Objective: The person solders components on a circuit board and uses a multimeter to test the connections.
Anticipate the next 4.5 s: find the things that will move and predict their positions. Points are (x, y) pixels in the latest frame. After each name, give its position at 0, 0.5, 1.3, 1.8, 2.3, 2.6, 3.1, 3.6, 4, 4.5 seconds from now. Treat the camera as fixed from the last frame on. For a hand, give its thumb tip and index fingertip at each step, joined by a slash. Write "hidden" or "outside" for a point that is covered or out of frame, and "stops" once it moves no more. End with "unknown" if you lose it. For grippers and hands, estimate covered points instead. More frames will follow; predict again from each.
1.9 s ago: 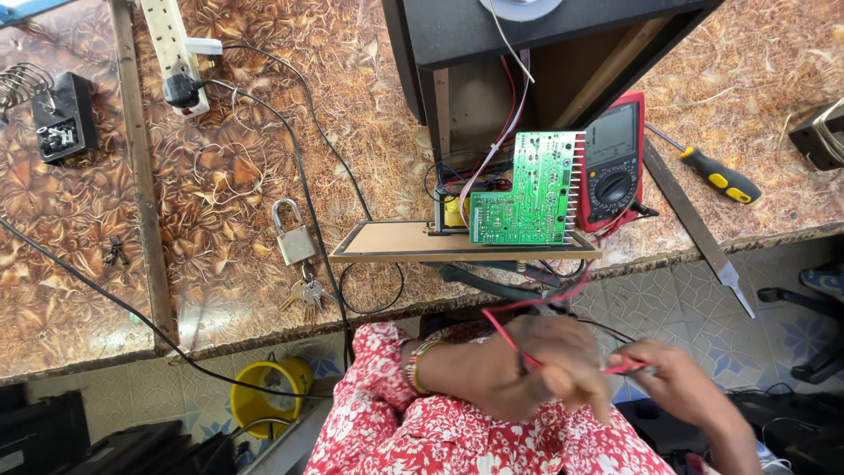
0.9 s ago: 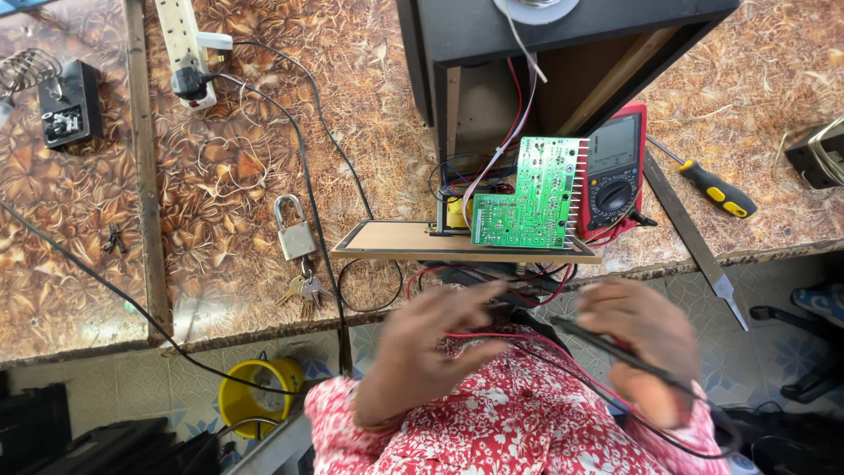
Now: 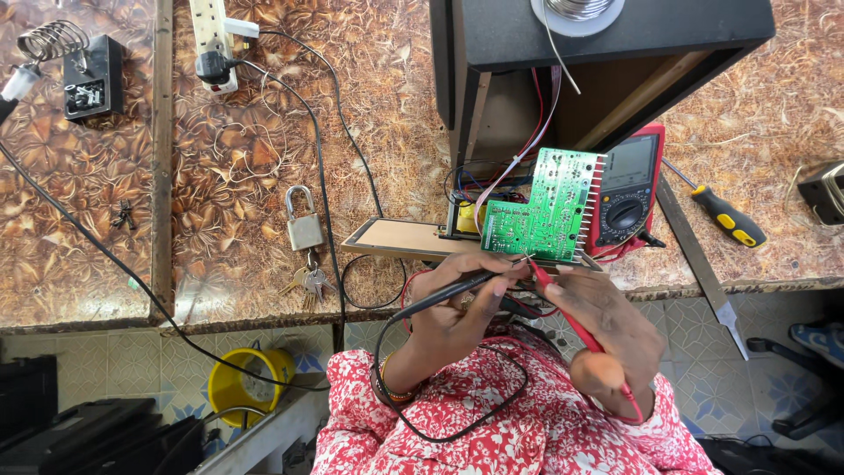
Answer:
red multimeter probe: (570, 314) (625, 272) (602, 231) (598, 227) (600, 228) (603, 233) (604, 233) (609, 234) (611, 231) (642, 244)
black multimeter probe: (452, 290) (469, 241) (497, 232) (499, 227) (499, 227) (501, 233) (497, 229) (491, 229) (489, 228) (483, 223)
left hand: (503, 279)/(510, 267) (518, 220)/(518, 204) (528, 208)/(528, 193) (527, 206)/(531, 191) (529, 208)/(531, 193) (531, 209)/(531, 194) (531, 207)/(534, 187) (529, 207)/(528, 189) (524, 206)/(523, 190) (524, 199)/(524, 185)
right hand: (614, 385)/(553, 295) (598, 251)/(615, 235) (578, 212)/(588, 193) (578, 209)/(582, 190) (581, 212)/(583, 192) (586, 215)/(588, 196) (585, 214)/(588, 196) (591, 215)/(593, 195) (591, 214)/(603, 192) (652, 246)/(619, 212)

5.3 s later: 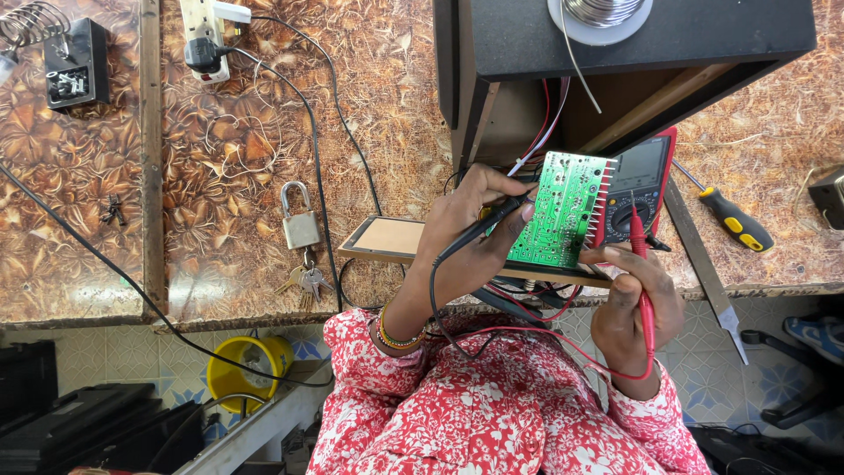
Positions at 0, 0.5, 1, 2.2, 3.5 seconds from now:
red multimeter probe: (642, 274) (632, 271) (599, 269) (593, 248) (646, 260)
right hand: (630, 284)/(609, 257) (653, 315)/(605, 245) (579, 262)/(593, 237) (577, 233)/(586, 210) (630, 251)/(651, 218)

